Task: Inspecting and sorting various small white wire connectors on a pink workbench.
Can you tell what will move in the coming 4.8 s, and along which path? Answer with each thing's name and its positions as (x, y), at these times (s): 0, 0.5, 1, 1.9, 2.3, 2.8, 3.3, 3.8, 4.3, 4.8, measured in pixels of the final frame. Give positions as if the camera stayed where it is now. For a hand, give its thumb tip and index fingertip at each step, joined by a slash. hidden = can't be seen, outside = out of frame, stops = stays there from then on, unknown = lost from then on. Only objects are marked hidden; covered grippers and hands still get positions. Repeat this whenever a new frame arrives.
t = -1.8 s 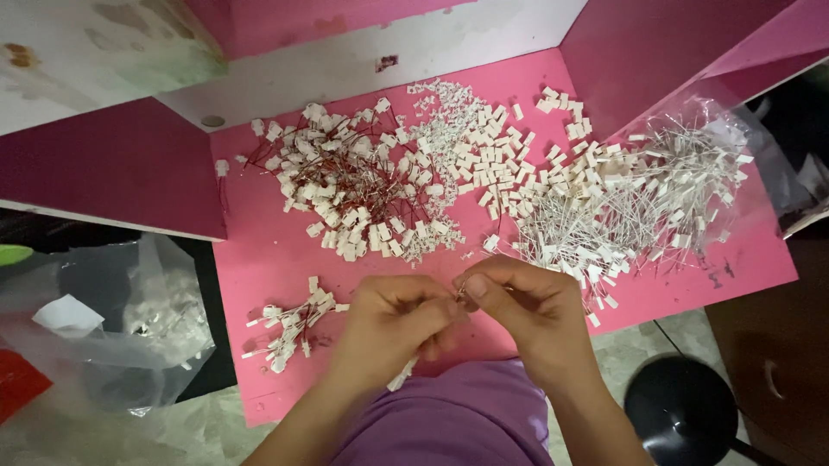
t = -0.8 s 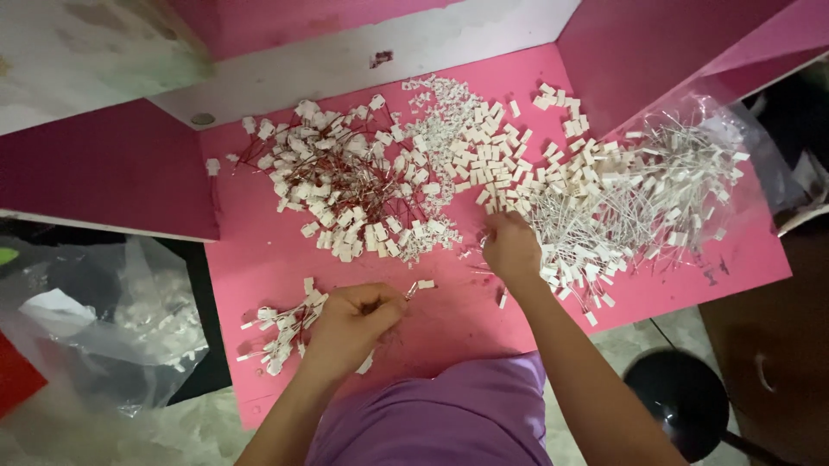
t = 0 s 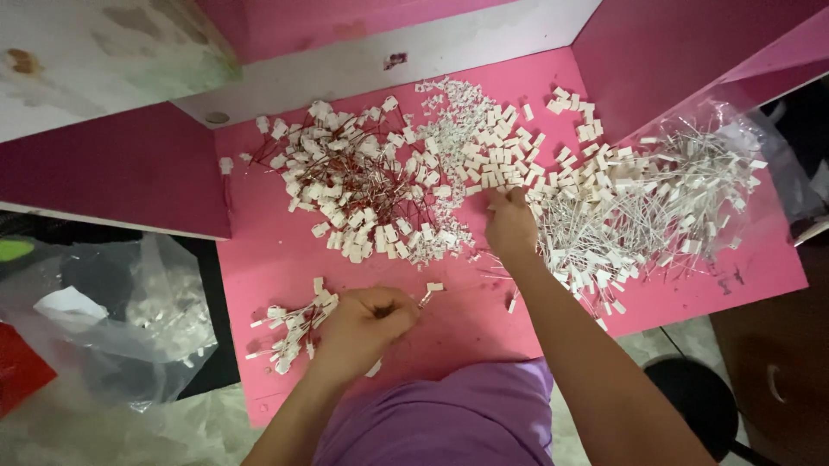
white connector with red wires: (374, 368) (382, 360) (403, 358) (397, 352) (426, 346) (455, 339) (479, 334) hidden hidden hidden
white rectangular connector housing: hidden (487, 204) (486, 281) (465, 286) (467, 287) (470, 290) (536, 303) (500, 287) (511, 288) (513, 294)
left hand: (412, 315)/(417, 319) (422, 309)/(426, 317) (451, 304)/(456, 315) (444, 295)/(445, 312) (444, 297)/(446, 313) (455, 295)/(456, 304) (455, 256)/(458, 247) (487, 278)/(495, 257) (501, 299)/(508, 275) (506, 304)/(512, 280)
right hand: (493, 213)/(493, 197) (488, 207)/(486, 205) (506, 267)/(480, 273) (477, 286)/(457, 280) (481, 282)/(459, 278) (481, 286)/(464, 279) (544, 292)/(530, 296) (510, 279)/(506, 279) (529, 283)/(526, 282) (534, 282)/(529, 286)

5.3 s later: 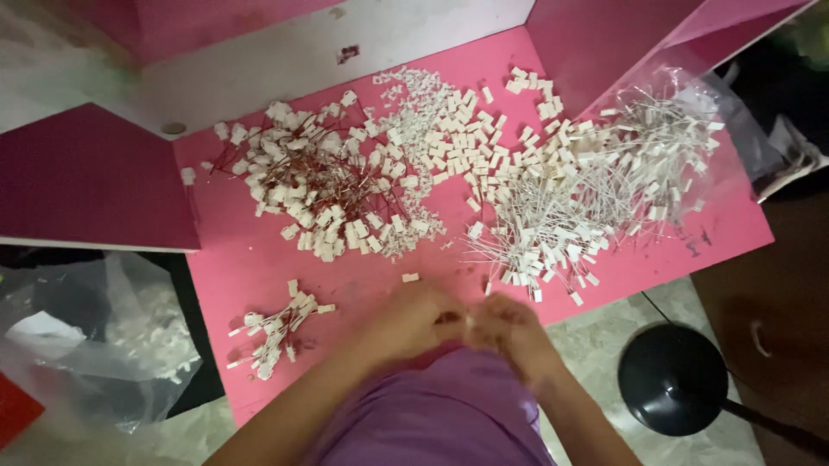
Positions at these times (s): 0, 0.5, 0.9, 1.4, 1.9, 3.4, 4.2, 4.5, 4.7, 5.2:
white connector with red wires: hidden (462, 318) (460, 310) (404, 379) (449, 313) (439, 300) (459, 284) (467, 278) (463, 280) hidden
white rectangular connector housing: (496, 295) (512, 308) (493, 301) (454, 339) (511, 300) (488, 287) (497, 283) (498, 276) (505, 274) (486, 275)
white connector with white wires: hidden hidden (459, 275) (448, 295) (418, 337) (456, 281) (462, 285) (464, 286) (434, 293) (425, 286)
left hand: (469, 321)/(465, 311) (493, 284)/(487, 280) (458, 268)/(462, 264) (455, 241)/(466, 236) (465, 257)/(477, 258) (463, 300)/(452, 288) (459, 291)/(473, 268) (448, 297)/(440, 289) (444, 297)/(434, 289) (450, 292)/(440, 284)
right hand: (477, 308)/(472, 310) (513, 294)/(508, 278) (495, 285)/(482, 273) (450, 320)/(437, 319) (510, 278)/(495, 259) (509, 279)/(490, 268) (501, 284)/(490, 257) (510, 274)/(495, 260) (516, 276)/(497, 261) (492, 282)/(474, 265)

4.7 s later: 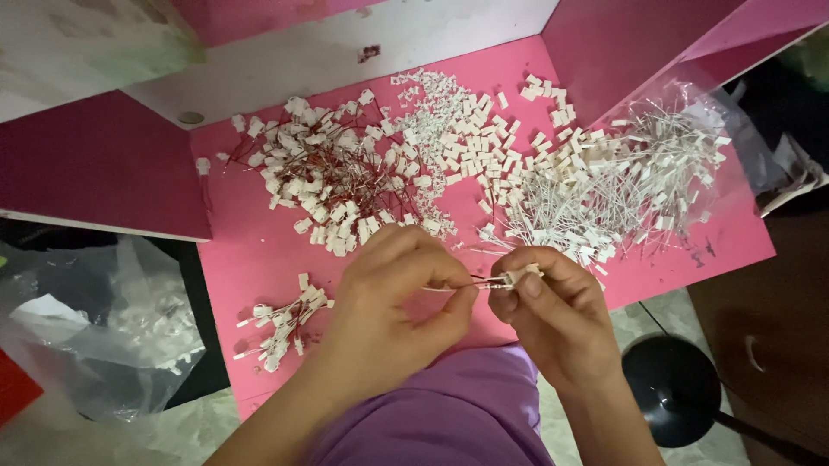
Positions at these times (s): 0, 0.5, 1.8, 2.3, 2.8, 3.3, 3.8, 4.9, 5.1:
white connector with red wires: (482, 278) hidden (454, 319) (443, 305) (443, 289) (444, 267) hidden hidden hidden
white rectangular connector housing: (521, 274) (500, 275) hidden hidden (466, 267) (481, 258) (481, 265) hidden hidden
white connector with white wires: (456, 289) (447, 282) (438, 316) (429, 298) hidden hidden hidden hidden hidden
white rectangular connector housing: hidden hidden (421, 278) (421, 278) hidden hidden hidden hidden (442, 288)
left hand: (465, 293)/(457, 285) (470, 288)/(462, 280) (416, 250)/(417, 252) (435, 239)/(436, 235) (455, 255)/(464, 236) (465, 273)/(475, 245) (474, 276)/(480, 253) (378, 248)/(374, 244) (400, 236)/(387, 241)
right hand: (532, 276)/(512, 262) (506, 282)/(489, 265) (483, 311)/(475, 311) (475, 280)/(467, 289) (475, 255)/(460, 255) (498, 256)/(493, 244) (496, 253)/(495, 249) (426, 284)/(428, 268) (445, 273)/(434, 276)

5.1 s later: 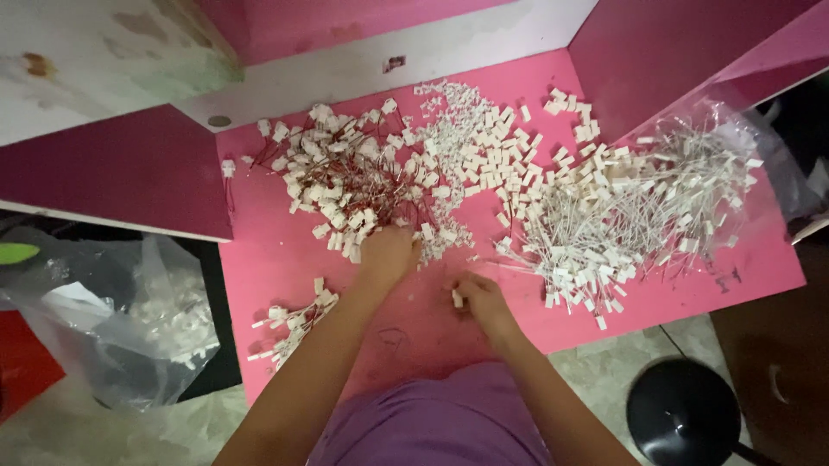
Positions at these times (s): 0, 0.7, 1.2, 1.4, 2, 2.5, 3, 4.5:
white rectangular connector housing: (457, 299) (475, 259) (474, 273) (465, 272) hidden hidden (496, 281) (496, 288)
white connector with red wires: hidden hidden hidden (464, 226) (440, 325) hidden hidden (426, 364)
left hand: (417, 244)/(403, 248) (440, 251)/(445, 257) (459, 255)/(469, 248) (459, 245)/(467, 244) (490, 287)/(492, 287) (492, 296)/(494, 295) (458, 297)/(457, 303) (465, 307)/(461, 321)
right hand: (460, 283)/(449, 285) (474, 259)/(471, 262) (482, 255)/(459, 251) (475, 267)/(473, 280) (512, 266)/(498, 265) (518, 262)/(501, 264) (508, 285)/(486, 243) (507, 289)/(500, 270)

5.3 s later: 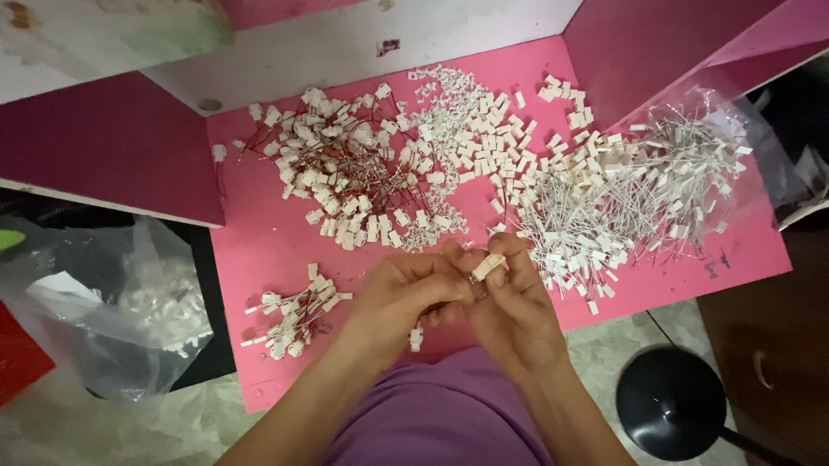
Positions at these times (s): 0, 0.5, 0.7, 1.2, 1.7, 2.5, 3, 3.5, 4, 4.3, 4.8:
white rectangular connector housing: (487, 265) (475, 257) (479, 267) (474, 271) (469, 275) (459, 277) (473, 269) (465, 274) (459, 276) (486, 282) (483, 288)
white connector with red wires: (416, 338) (448, 297) (461, 280) hidden hidden hidden (443, 285) (431, 290) (418, 290) (412, 290) (462, 299)
left hand: (457, 284)/(461, 294) (456, 278)/(459, 277) (445, 285)/(454, 289) (448, 278)/(449, 274) (451, 276)/(450, 281) (444, 284)/(443, 277) (451, 295)/(450, 271) (448, 291)/(446, 274) (449, 294)/(442, 280) (398, 250)/(401, 244) (403, 259)/(405, 253)
right hand: (498, 272)/(491, 251) (487, 254)/(467, 241) (488, 261)/(471, 257) (489, 264)/(471, 261) (476, 270)/(461, 268) (467, 271)/(449, 275) (490, 262)/(474, 257) (479, 266)/(462, 266) (471, 270)/(457, 271) (497, 274)/(485, 274) (486, 277)/(478, 284)

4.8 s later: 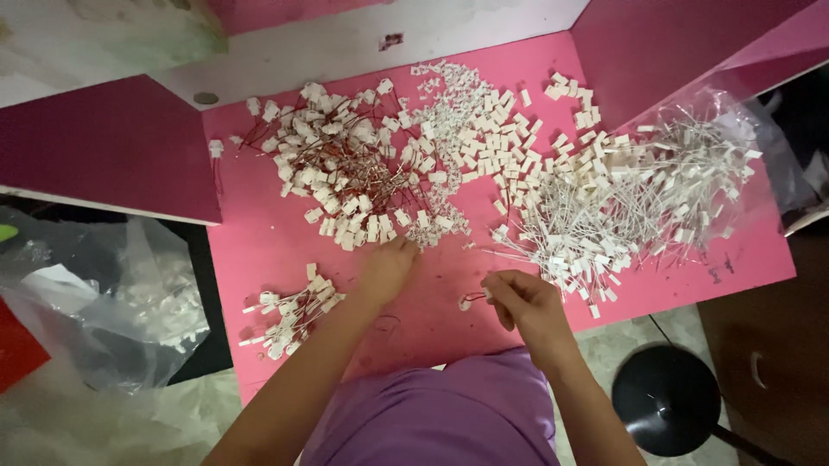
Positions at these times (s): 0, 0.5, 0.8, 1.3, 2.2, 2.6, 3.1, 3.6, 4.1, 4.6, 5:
white rectangular connector housing: (488, 293) (492, 295) (509, 286) (564, 284) (537, 321) (573, 319) (572, 299) (542, 302) (601, 275) (658, 318) (652, 315)
white connector with red wires: (466, 303) (487, 303) (502, 303) (532, 304) (490, 311) (541, 334) (533, 316) (524, 340) (584, 330) (628, 383) (623, 379)
white connector with white wires: hidden hidden hidden hidden hidden hidden hidden (563, 261) (594, 258) (569, 353) (566, 360)
left hand: (406, 258)/(408, 252) (485, 273)/(484, 262) (496, 278)/(502, 258) (560, 301)/(570, 272) (528, 263)/(531, 255) (540, 255)/(532, 247) (570, 237)/(556, 229) (561, 277)/(562, 278) (602, 268)/(611, 264) (641, 308)/(642, 317) (631, 299)/(639, 309)
right hand: (491, 282)/(484, 288) (496, 282)/(484, 289) (517, 276)/(503, 273) (578, 275)/(566, 267) (546, 313)/(536, 316) (576, 299)/(569, 317) (576, 281)/(559, 275) (548, 296)/(544, 311) (617, 284)/(601, 265) (650, 280)/(636, 273) (644, 277)/(643, 284)

